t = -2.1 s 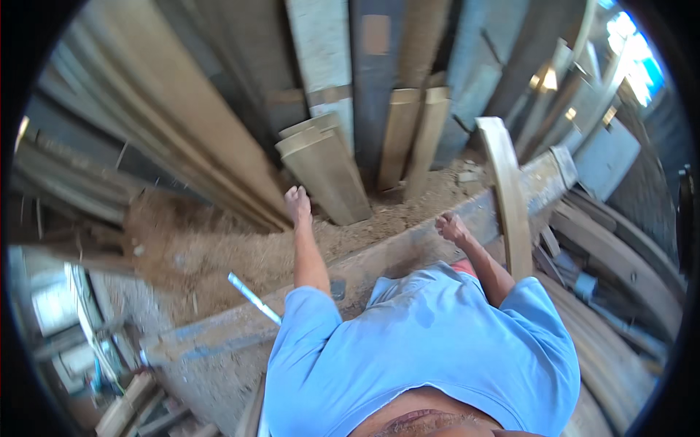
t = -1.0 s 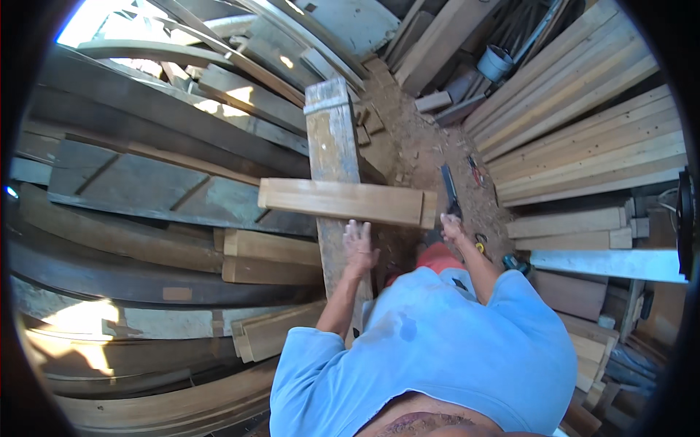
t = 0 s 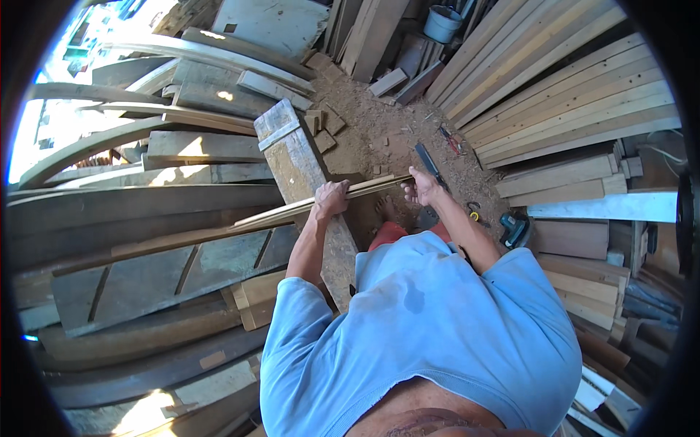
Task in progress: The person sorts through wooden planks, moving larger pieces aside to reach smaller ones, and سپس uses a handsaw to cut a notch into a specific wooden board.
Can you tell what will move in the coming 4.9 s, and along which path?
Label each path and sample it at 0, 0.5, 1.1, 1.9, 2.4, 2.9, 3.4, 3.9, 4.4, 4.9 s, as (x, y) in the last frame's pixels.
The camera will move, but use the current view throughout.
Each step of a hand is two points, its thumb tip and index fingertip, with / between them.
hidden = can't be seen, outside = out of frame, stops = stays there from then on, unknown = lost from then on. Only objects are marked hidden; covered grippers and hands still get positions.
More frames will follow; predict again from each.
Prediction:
light wooden board with tenon ends: (319, 201) (305, 186) (315, 166) (273, 179) (284, 187) (306, 174) (306, 165) (292, 188) (291, 206) (291, 206)
handsaw with black and blue handle: (429, 166) (429, 166) (429, 166) (429, 166) (419, 167) (414, 179) (444, 193) hidden hidden hidden
left hand: (347, 199)/(350, 184) (327, 172)/(325, 162) (331, 181)/(309, 151) (317, 190)/(290, 160) (321, 187)/(297, 156) (326, 181)/(306, 152) (330, 169)/(308, 142) (332, 186)/(316, 162) (379, 241)/(375, 230) (373, 249)/(369, 243)
right hand: (411, 167)/(406, 176) (437, 179)/(434, 185) (436, 197)/(434, 202) (446, 197)/(449, 198) (431, 199)/(433, 198) (420, 201)/(424, 202) (446, 205)/(447, 204) (450, 229)/(449, 223) (436, 238)/(435, 237) (444, 235)/(443, 237)

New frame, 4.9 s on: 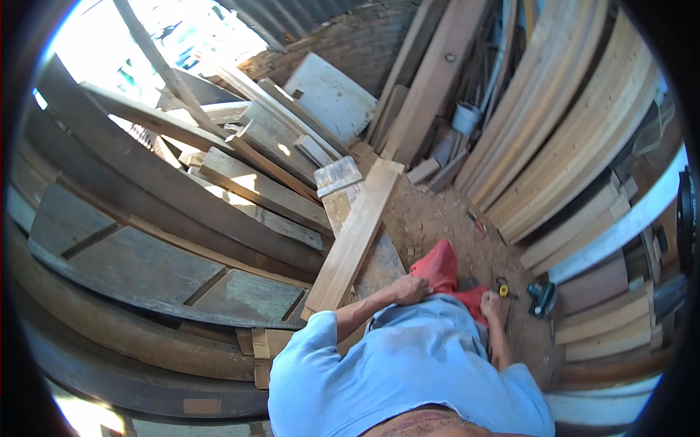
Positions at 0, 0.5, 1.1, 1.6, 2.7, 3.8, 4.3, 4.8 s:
light wooden board with tenon ends: (354, 237) (354, 237) (381, 193) (353, 223) (341, 215) (353, 198) (354, 197) (357, 192)
handsaw with black and blue handle: hidden hidden hidden hidden (477, 271) (436, 190) (415, 182) (409, 182)
left hand: (430, 292)/(423, 291) (390, 280)/(380, 263) (371, 232)/(358, 214) (350, 261)/(340, 249) (326, 276)/(313, 261) (377, 203)/(374, 180) (381, 193)/(377, 180) (384, 189)/(382, 183)
right hand: (484, 293)/(483, 297) (473, 293)/(471, 292) (463, 282)/(462, 283) (485, 305)/(485, 307) (482, 269)/(479, 275) (450, 222)/(451, 214) (430, 214)/(430, 206) (425, 215)/(426, 207)

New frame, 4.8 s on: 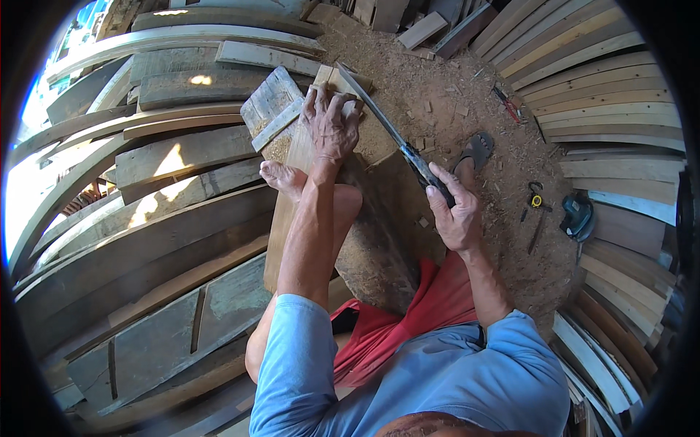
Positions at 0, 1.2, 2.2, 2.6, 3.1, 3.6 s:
light wooden board with tenon ends: (299, 158) (292, 173) (311, 168) stops
handsaw with black and blue handle: (394, 135) (373, 123) (400, 125) (392, 127) (382, 120) (383, 122)
left hand: (357, 110)/(351, 97) (350, 106)/(327, 84) (354, 117)/(346, 94) (353, 119)/(353, 98) stops
right hand: (433, 189)/(434, 166) (414, 169)/(413, 149) (440, 179)/(441, 156) (434, 181)/(434, 159) (423, 171)/(424, 149) (425, 168)/(423, 148)

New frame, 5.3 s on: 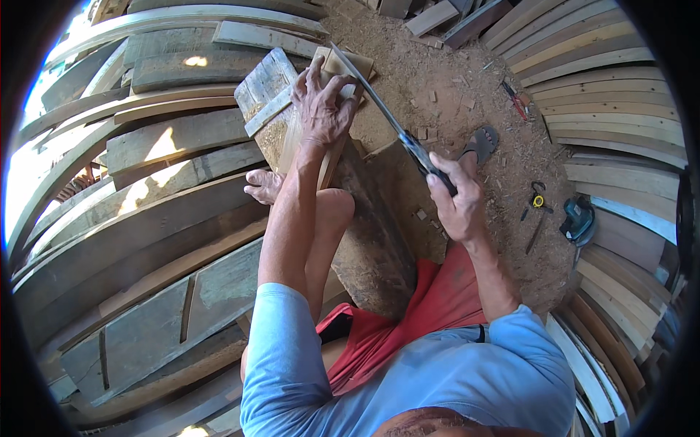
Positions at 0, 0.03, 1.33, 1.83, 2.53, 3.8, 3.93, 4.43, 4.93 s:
handsaw with black and blue handle: (392, 120) (388, 114) (379, 102) (370, 88) (394, 135) (388, 120) (373, 95) (364, 79) (364, 80)
left hand: (358, 99)/(355, 83) (358, 98)/(355, 82) (354, 99)/(354, 81) (356, 98)/(355, 78) (357, 99)/(343, 73) stops
right hand: (432, 176)/(433, 157) (428, 167)/(428, 148) (420, 158)/(421, 138) (408, 145)/(409, 128) (424, 186)/(428, 166) (425, 172)/(428, 154) (413, 152)/(415, 133) (402, 137)/(405, 118) (403, 139)/(405, 119)

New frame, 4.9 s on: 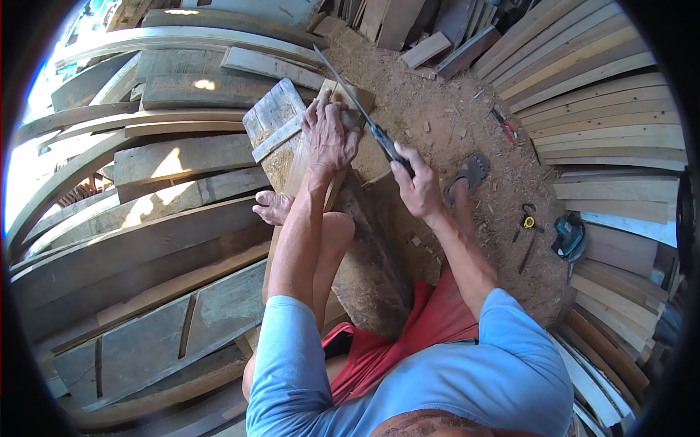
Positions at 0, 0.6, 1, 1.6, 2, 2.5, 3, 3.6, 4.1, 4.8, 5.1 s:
light wooden board with tenon ends: (302, 181) (301, 185) (305, 191) (307, 198) (285, 203) (207, 200) (134, 267) (306, 227) (325, 205) (308, 193) (302, 195)
handsaw with black and blue handle: (364, 114) (402, 174) (458, 206) (484, 207) (500, 194) (484, 210) (460, 226) (472, 218) (494, 207) (451, 160) (408, 165)
left hand: (356, 131)/(342, 104) (355, 130)/(337, 103) (354, 125)/(316, 102) (354, 166)/(342, 123) (334, 152)/(323, 117) (187, 172)/(168, 137) (97, 313)/(87, 305) (328, 195)/(312, 183) (281, 219)/(273, 204) (362, 147)/(343, 107) (351, 138)/(330, 111)
right hand: (400, 168)/(401, 150) (433, 224)/(435, 208) (476, 257)/(477, 239) (489, 250)/(492, 231) (504, 241)/(503, 225) (491, 244)/(488, 229) (472, 261)/(470, 246) (483, 252)/(480, 239) (494, 236)/(504, 212) (478, 218)/(478, 198) (445, 219)/(448, 196)

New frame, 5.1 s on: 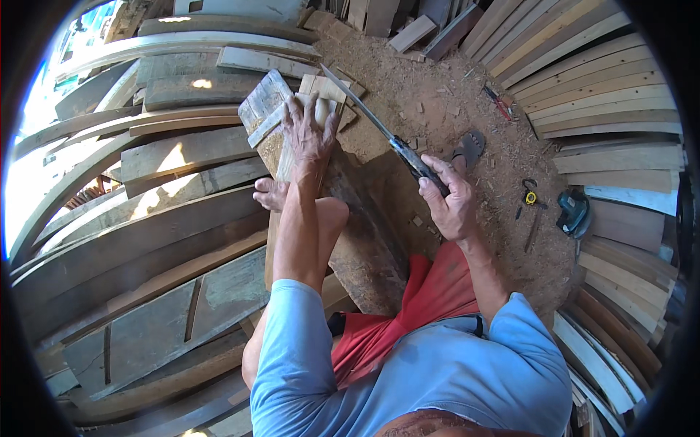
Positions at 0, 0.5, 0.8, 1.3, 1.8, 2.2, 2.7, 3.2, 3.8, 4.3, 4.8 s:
handsaw with black and blue handle: (385, 131) (380, 133) (375, 132) (368, 128) (364, 125) (363, 128) (358, 122) (357, 119) (370, 140) (359, 124) (369, 117)
left hand: (338, 116)/(316, 93) (335, 111)/(329, 96) (337, 121)/(335, 102) stops
right hand: (425, 180)/(427, 158) (419, 179)/(421, 159) (414, 177)/(415, 156) (404, 173)/(403, 154) (397, 165)/(396, 150) (396, 170)/(395, 154) (390, 165)/(391, 151) (390, 162)/(390, 148) (399, 181)/(401, 165) (391, 168)/(393, 153) (402, 161)/(402, 144)

